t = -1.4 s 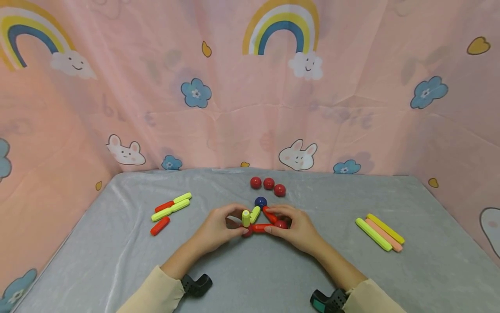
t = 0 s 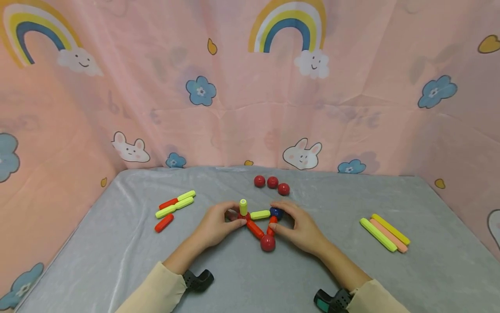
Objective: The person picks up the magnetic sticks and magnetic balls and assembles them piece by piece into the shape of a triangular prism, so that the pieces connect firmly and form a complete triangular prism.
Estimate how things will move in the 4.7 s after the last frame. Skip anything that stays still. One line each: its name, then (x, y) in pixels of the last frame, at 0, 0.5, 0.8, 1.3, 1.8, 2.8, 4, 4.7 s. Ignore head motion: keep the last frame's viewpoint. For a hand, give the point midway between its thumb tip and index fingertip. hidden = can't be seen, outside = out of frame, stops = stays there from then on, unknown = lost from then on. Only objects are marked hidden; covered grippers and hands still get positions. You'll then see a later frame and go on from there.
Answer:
short yellow-green magnetic stick: (244, 207) (246, 197) (252, 195) (263, 192) stops
short yellow-green magnetic stick: (184, 203) (184, 203) (184, 203) (184, 203) hidden hidden (218, 189) (241, 209)
left hand: (252, 215) (252, 215) (260, 225) (254, 224) (221, 200) (195, 193) (228, 190) (251, 207)
right hand: (277, 214) (277, 220) (277, 221) (271, 224) stops

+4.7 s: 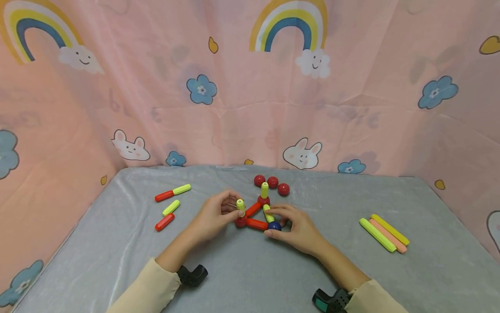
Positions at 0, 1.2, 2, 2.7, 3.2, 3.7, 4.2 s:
red magnetic ball: (284, 189) (284, 189) (284, 189) (283, 188) (281, 183) (273, 174) (266, 178)
right hand: (271, 222) (271, 222) (285, 196) (288, 186) (285, 179) (277, 171) (269, 177)

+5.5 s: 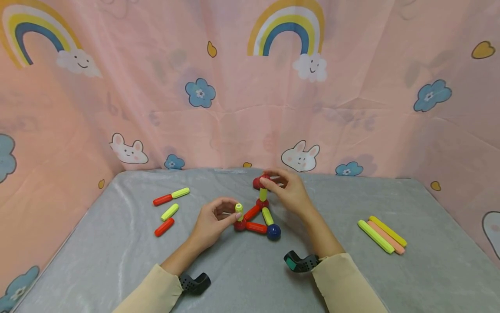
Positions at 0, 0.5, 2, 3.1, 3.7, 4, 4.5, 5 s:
red magnetic ball: (271, 185) (271, 185) (277, 187) (261, 178) (243, 193) (240, 198) stops
right hand: (270, 176) (280, 179) (281, 185) (264, 177) (247, 194) (244, 198) stops

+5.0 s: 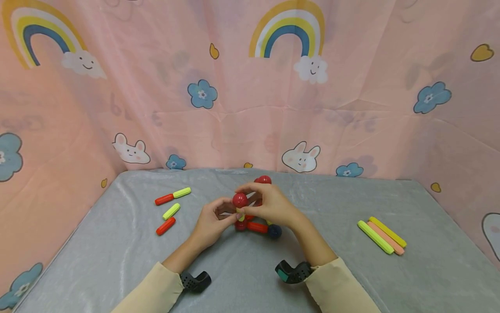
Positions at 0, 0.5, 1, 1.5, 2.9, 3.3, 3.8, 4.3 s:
short yellow-green magnetic stick: (241, 215) (242, 216) (241, 215) (242, 216) (234, 207) stops
right hand: (245, 202) (247, 203) (264, 191) (272, 217) (328, 211) (368, 221) (369, 228) (359, 229)

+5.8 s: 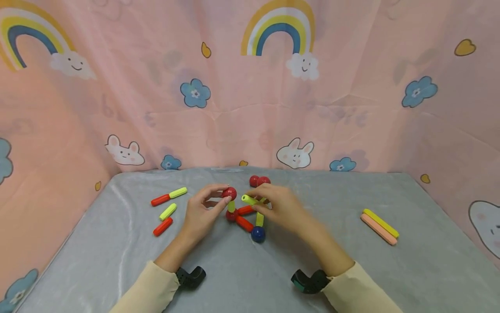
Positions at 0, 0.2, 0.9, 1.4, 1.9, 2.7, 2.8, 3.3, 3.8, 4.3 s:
red magnetic ball: (264, 181) (264, 181) (264, 181) (264, 181) (264, 181) (263, 183) (264, 184) (266, 190) stops
right hand: (256, 201) (251, 201) (247, 200) (247, 199) (249, 199) (265, 200) (263, 203) stops

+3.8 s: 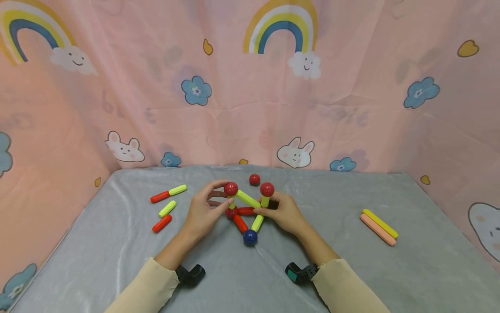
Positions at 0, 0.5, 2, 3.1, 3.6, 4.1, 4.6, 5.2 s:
short yellow-green magnetic stick: (167, 209) (167, 209) hidden (243, 180) (249, 185) stops
left hand: (239, 190) (237, 191) (198, 188) (256, 182) (262, 188) (261, 189) (261, 192) (254, 192)
right hand: (262, 207) (264, 205) (264, 205) (270, 199) stops

